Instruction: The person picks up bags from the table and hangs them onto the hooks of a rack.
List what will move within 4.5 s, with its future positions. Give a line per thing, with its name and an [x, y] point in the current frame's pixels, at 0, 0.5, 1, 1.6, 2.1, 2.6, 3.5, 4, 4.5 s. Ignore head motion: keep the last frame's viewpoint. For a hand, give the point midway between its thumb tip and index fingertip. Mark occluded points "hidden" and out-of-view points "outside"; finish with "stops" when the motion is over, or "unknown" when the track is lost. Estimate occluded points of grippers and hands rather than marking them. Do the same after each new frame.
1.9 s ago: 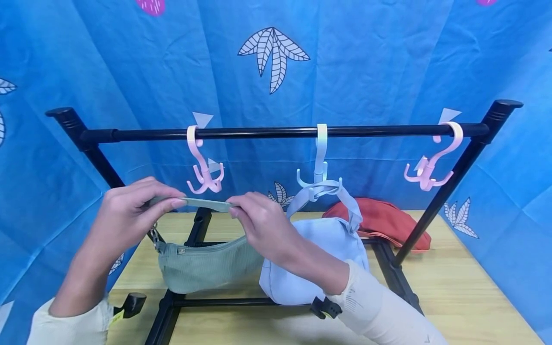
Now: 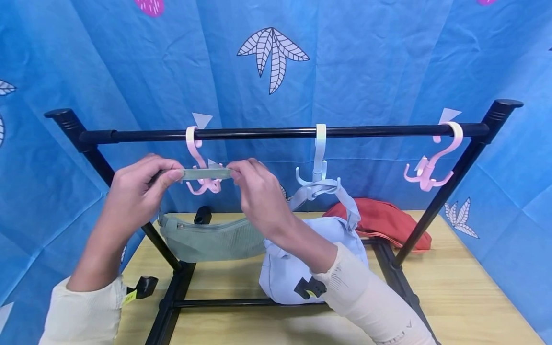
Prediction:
green shoulder bag: [211, 241] [212, 244] [209, 251] [213, 261] [218, 266] [217, 268] [218, 276] [224, 278] [236, 279]
left hand: [176, 170] [177, 177] [175, 186] [182, 194] [184, 202] [178, 211] [171, 221] [171, 222] [177, 226]
right hand: [224, 173] [223, 180] [218, 190] [217, 202] [220, 211] [228, 215] [237, 228] [242, 230] [253, 239]

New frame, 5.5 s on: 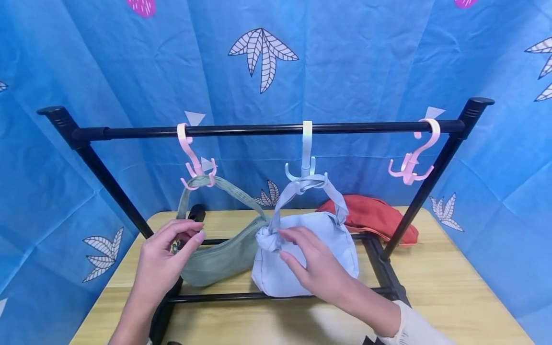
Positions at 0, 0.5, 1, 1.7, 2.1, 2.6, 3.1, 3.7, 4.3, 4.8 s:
left hand: [199, 232] [221, 238] [239, 244] [259, 250] [268, 253] [276, 259] [289, 264] [304, 269] [318, 271] [329, 273]
right hand: [276, 244] [291, 249] [304, 255] [317, 259] [325, 263] [334, 267] [343, 269] [359, 271] [377, 272] [391, 269]

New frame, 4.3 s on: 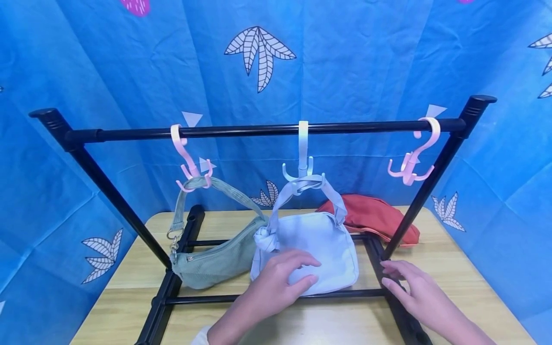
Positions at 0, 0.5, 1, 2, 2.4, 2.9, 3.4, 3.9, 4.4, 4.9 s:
left hand: [316, 273] [327, 275] [335, 276] [355, 280] [362, 282] [369, 285] [376, 288] [384, 290] [391, 293] [396, 295]
right hand: [377, 274] [391, 270] [399, 261] [394, 250] [388, 244] [383, 241] [385, 243] [391, 248] [395, 253] [407, 257]

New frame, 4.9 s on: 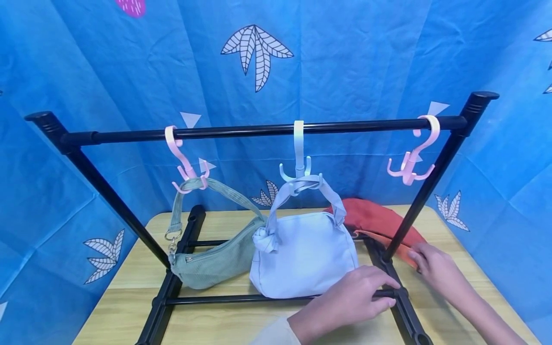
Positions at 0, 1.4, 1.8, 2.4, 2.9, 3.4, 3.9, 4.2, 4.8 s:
red-orange waist bag: [379, 221] [403, 241] [402, 242] [402, 242] [403, 243] stops
left hand: [396, 296] [413, 284] [412, 283] [404, 279] [406, 280] [407, 285] [410, 284] [410, 283] [412, 291]
right hand: [409, 257] [422, 287] [418, 296] [415, 296] [416, 298] [417, 299] [422, 303] [423, 303] [428, 308]

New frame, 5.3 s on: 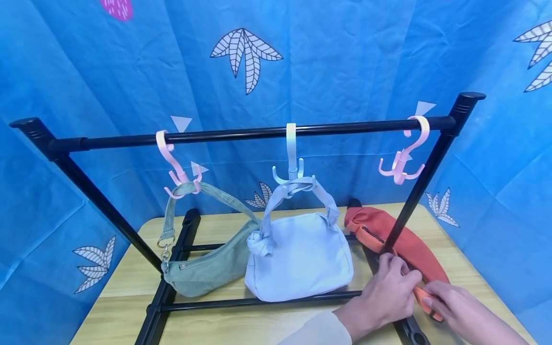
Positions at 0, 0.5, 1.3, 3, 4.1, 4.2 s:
red-orange waist bag: [403, 244] [435, 256] [443, 266] [459, 279] [431, 261] [431, 260]
left hand: [410, 288] [414, 288] [419, 291] [420, 265] [409, 226] [409, 223]
right hand: [422, 306] [425, 309] [453, 295] unknown

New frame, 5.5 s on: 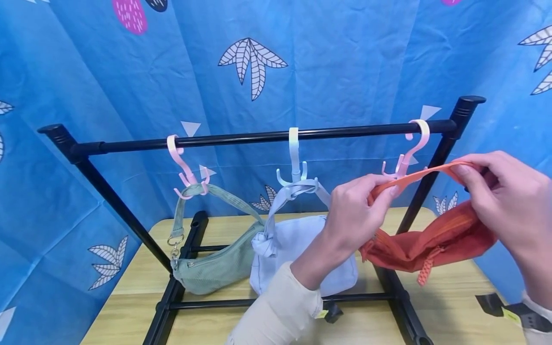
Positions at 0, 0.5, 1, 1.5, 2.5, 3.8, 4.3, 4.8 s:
red-orange waist bag: [430, 245] [428, 243] [423, 242] [419, 242] [413, 253] [405, 263] stops
left hand: [395, 184] [392, 180] [390, 173] [385, 170] [378, 173] [378, 190] [378, 200] [375, 202]
right hand: [457, 163] [452, 155] [450, 154] [443, 156] [434, 173] [425, 190] [426, 197] [426, 199]

